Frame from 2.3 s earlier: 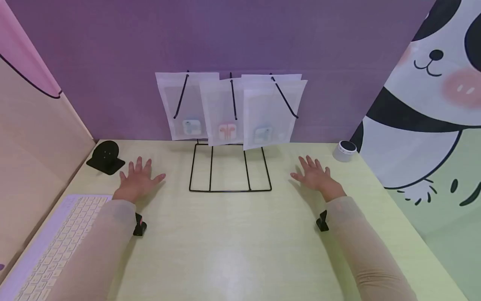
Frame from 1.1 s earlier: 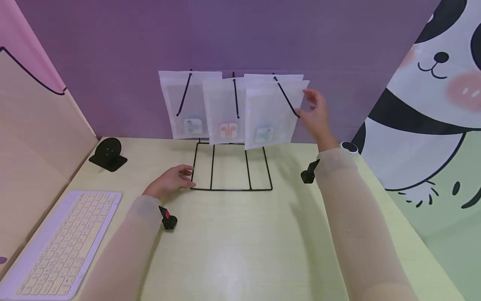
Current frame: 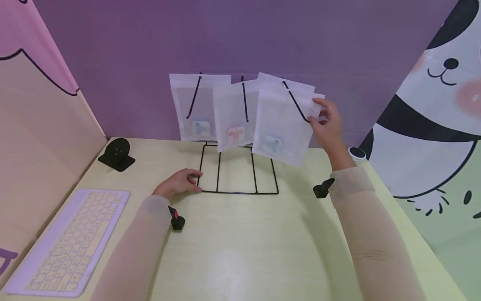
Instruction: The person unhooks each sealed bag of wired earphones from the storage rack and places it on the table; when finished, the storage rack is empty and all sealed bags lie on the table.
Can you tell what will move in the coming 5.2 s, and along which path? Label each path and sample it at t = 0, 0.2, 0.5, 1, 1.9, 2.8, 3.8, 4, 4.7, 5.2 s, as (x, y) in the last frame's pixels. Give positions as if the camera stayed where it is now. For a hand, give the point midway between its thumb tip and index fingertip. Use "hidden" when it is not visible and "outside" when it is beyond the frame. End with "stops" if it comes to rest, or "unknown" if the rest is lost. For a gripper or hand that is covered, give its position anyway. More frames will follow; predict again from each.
sealed bag with blue earphones: hidden hidden hidden (307, 154) (310, 161) (306, 171) (302, 176) (301, 175) (304, 179) (304, 179)

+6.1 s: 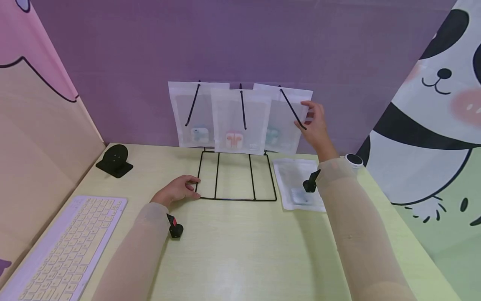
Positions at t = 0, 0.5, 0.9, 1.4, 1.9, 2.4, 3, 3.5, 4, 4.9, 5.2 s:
sealed bag with green earphones: (281, 119) (285, 123) (288, 129) (293, 136) (299, 146) (305, 159) (309, 170) (312, 176) (310, 204) (318, 246) (321, 251)
right hand: (305, 114) (307, 113) (310, 116) (316, 123) (326, 133) (334, 144) (336, 153) (341, 159) (336, 178) (335, 209) (337, 219)

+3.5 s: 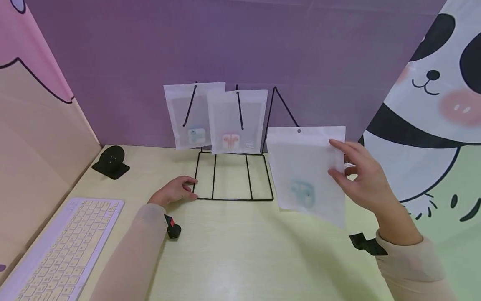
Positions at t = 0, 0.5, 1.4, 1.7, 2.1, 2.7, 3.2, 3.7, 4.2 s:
sealed bag with green earphones: (308, 173) hidden (315, 242) (318, 247) (317, 249) (311, 248) stops
right hand: (335, 158) (332, 177) (331, 208) (332, 217) (331, 221) (331, 209) (292, 167) (268, 125) (264, 115)

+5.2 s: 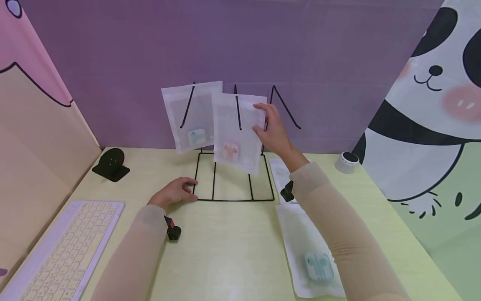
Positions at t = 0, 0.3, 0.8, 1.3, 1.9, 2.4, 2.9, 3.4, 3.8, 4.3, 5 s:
sealed bag with pink earphones: hidden (240, 137) (241, 147) (245, 161) (248, 177) (245, 207) (248, 226) (247, 235) (244, 243) stops

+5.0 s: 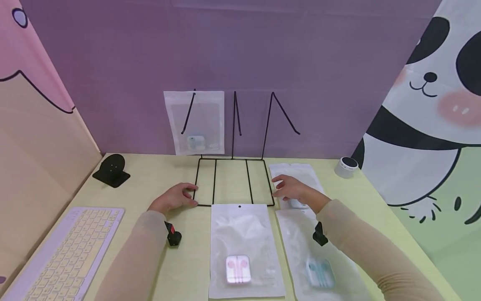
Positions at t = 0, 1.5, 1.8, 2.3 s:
left hand: (209, 194) (197, 157) (185, 130) (184, 115)

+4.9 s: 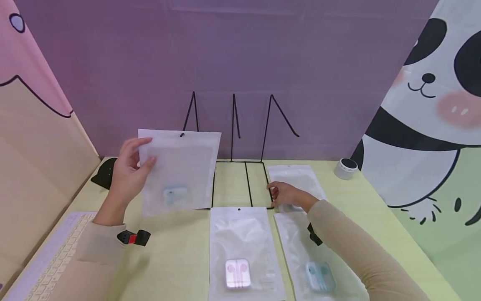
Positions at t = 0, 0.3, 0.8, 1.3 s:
sealed bag with light blue earphones: hidden (173, 179) (159, 190) (158, 193)

